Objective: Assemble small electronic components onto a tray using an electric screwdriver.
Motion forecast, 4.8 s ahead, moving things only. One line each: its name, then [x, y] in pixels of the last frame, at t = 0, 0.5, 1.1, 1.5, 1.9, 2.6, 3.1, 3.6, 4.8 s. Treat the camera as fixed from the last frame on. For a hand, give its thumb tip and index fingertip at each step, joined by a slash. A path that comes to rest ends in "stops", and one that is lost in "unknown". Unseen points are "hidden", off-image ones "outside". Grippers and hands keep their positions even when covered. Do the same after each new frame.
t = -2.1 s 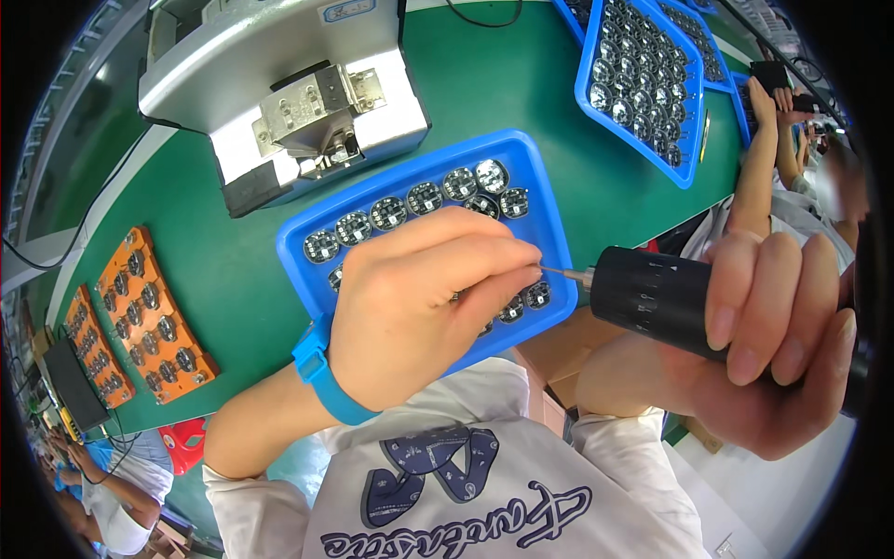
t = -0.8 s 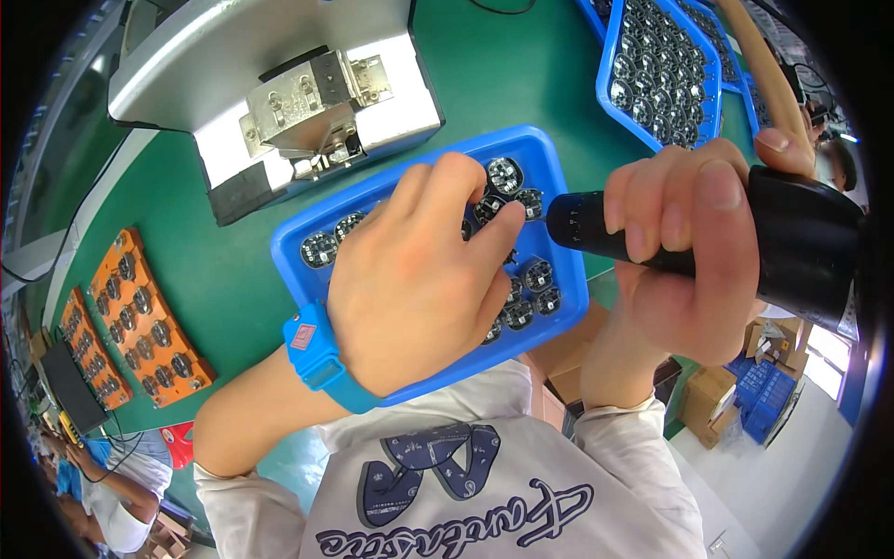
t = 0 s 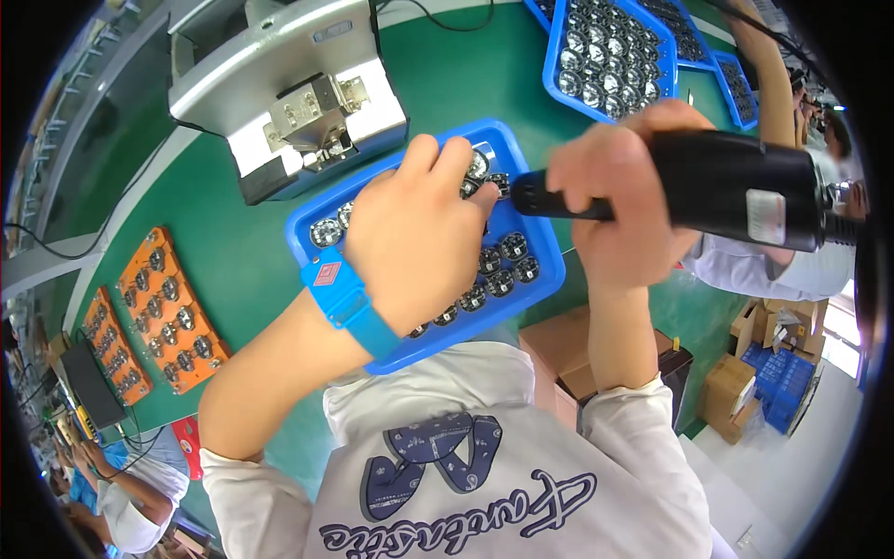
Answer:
black electric screwdriver: [684, 189] [727, 318] [724, 322] [722, 323] [684, 281] [651, 270] [653, 273] [644, 299] [411, 321]
left hand: [470, 220]/[482, 202] [507, 242]/[496, 226] [518, 268]/[503, 265] [470, 239]/[470, 218] [323, 322]/[319, 306] [349, 296]/[345, 258] [330, 327]/[327, 290] [392, 347]/[369, 300] [397, 352]/[372, 301]
right hand: [609, 136]/[635, 98] [741, 301]/[773, 263] [740, 313]/[763, 275] [740, 315]/[759, 274] [757, 282]/[683, 225] [738, 255]/[645, 211] [742, 258]/[646, 210] [789, 321]/[668, 183] outside/[110, 247]

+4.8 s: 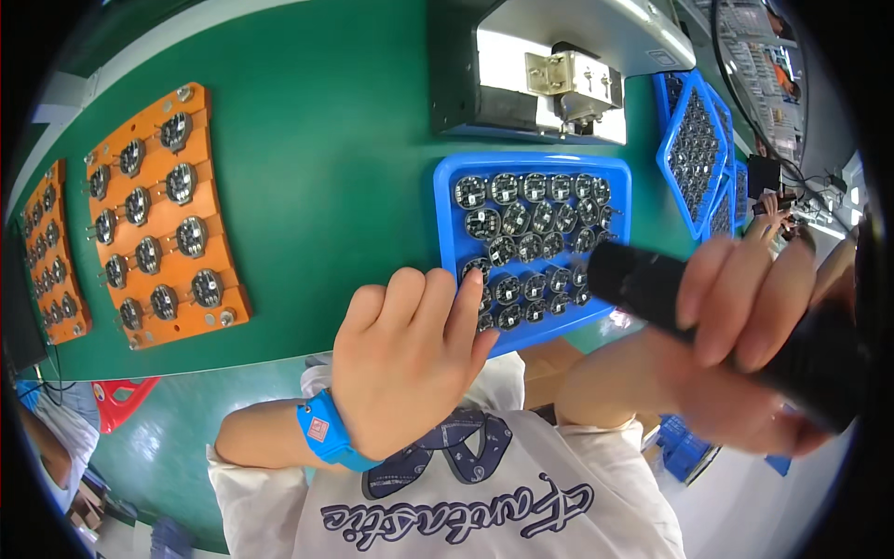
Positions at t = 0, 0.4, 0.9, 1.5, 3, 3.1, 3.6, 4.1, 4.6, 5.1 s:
black electric screwdriver: [733, 324] [676, 341] [667, 336] [763, 204] [656, 356] [650, 360] [646, 388] [749, 293] [769, 158] [730, 318]
left hand: [471, 342]/[466, 283] [467, 337]/[464, 280] [469, 334]/[464, 279] [473, 330]/[467, 284] [423, 305]/[469, 277] [427, 303]/[470, 276] [450, 298]/[469, 281] [458, 309]/[490, 268] [484, 278]/[471, 282] [487, 275]/[472, 284]
right hand: [801, 461]/[844, 299] [732, 476]/[766, 285] [725, 471]/[717, 283] unknown

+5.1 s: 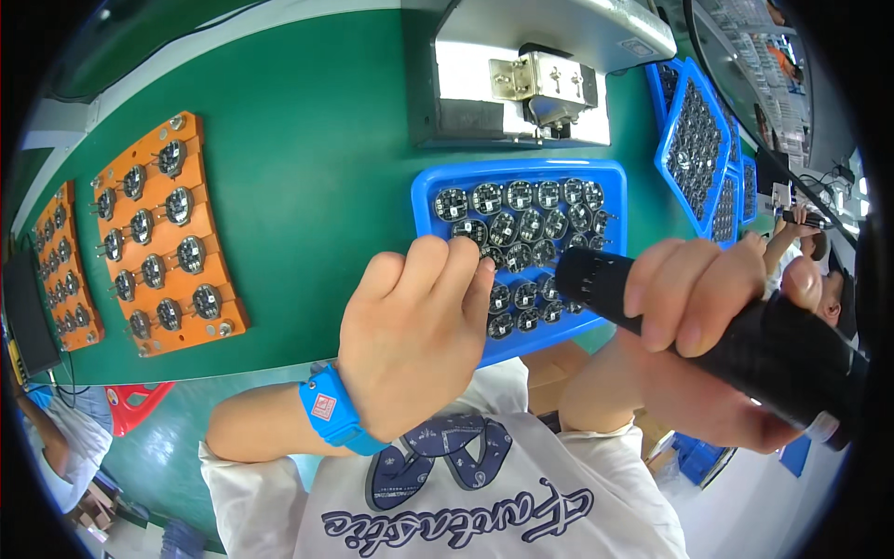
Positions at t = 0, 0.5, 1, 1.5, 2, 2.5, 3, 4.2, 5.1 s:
black electric screwdriver: [719, 333] [708, 321] [724, 110] [705, 342] [664, 320] [665, 340] [747, 173] [683, 347] [676, 345]
left hand: [476, 284]/[460, 294] [470, 301]/[472, 286] [462, 324]/[493, 271] [456, 326]/[492, 275] [469, 320]/[481, 282] [477, 304]/[470, 297] [468, 314]/[481, 275] [465, 312]/[480, 272] [473, 301]/[480, 271]
right hand: [778, 465]/[810, 276] [787, 446]/[808, 282] unknown

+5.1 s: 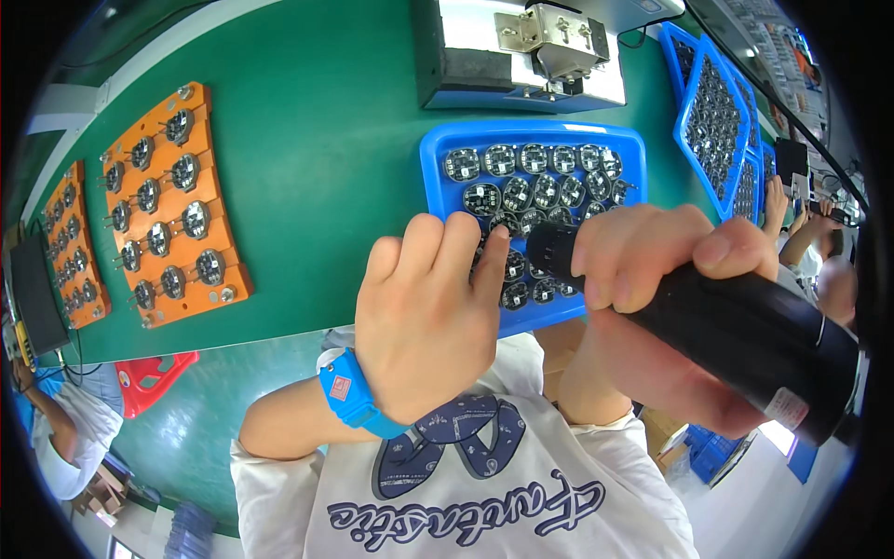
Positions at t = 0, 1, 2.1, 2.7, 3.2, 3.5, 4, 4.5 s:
black electric screwdriver: [701, 310] [767, 151] [724, 278] [790, 191] [782, 167] [747, 319] [732, 306] [732, 311]
left hand: [485, 271]/[493, 239] [476, 296]/[499, 247] [509, 276]/[508, 260] [519, 267]/[510, 251] [467, 301]/[510, 249] [476, 288]/[530, 245] [516, 260]/[501, 260] [521, 259]/[504, 260]

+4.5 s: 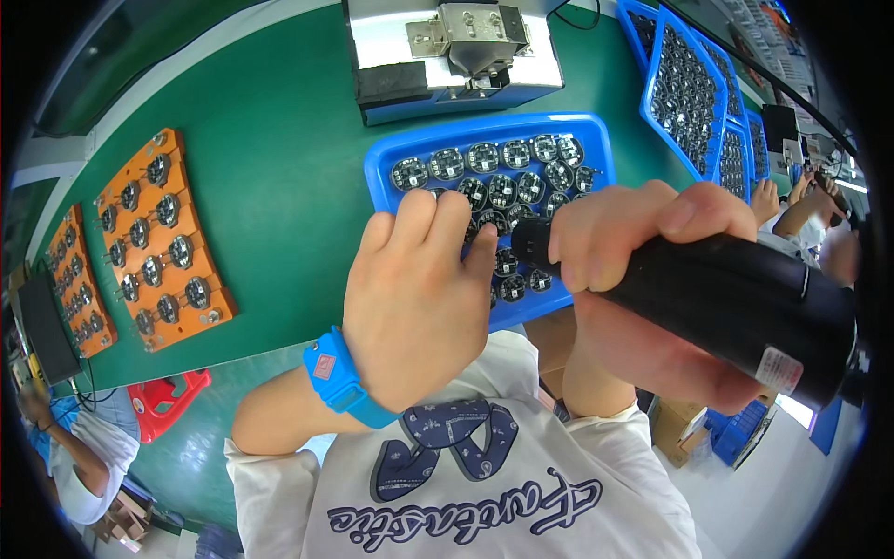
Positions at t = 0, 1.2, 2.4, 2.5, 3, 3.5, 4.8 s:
black electric screwdriver: [696, 291] [743, 149] [701, 246] [709, 249] [709, 255] outside outside
left hand: [483, 258]/[467, 261] [450, 304]/[488, 244] [489, 291]/[505, 256] [491, 292]/[505, 257] [503, 273]/[491, 257] [498, 307]/[524, 252] [459, 315]/[498, 260]
right hand: [743, 449]/[679, 204] [824, 382]/[795, 111] [801, 419]/[705, 147] [802, 420]/[698, 146] [798, 402]/[714, 135] [817, 223]/outside [839, 232]/outside

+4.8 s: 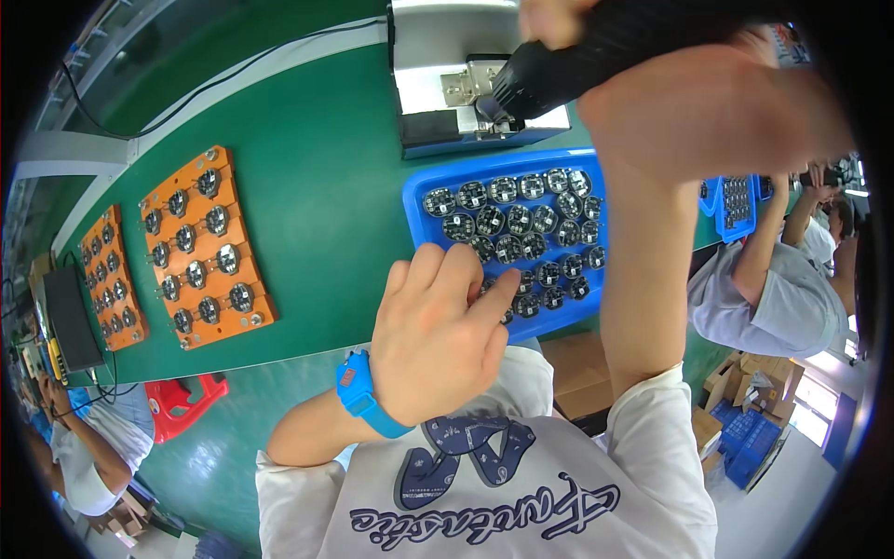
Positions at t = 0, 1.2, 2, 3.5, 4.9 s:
black electric screwdriver: [636, 31] [706, 288] [704, 280] [659, 53] [710, 233]
left hand: [479, 327]/[515, 278] [502, 293]/[540, 258] [506, 293]/[533, 253] [520, 306]/[533, 266] [544, 301]/[550, 247]
right hand: [788, 226]/[675, 19] [772, 387]/[718, 212] [779, 382]/[712, 191] unknown

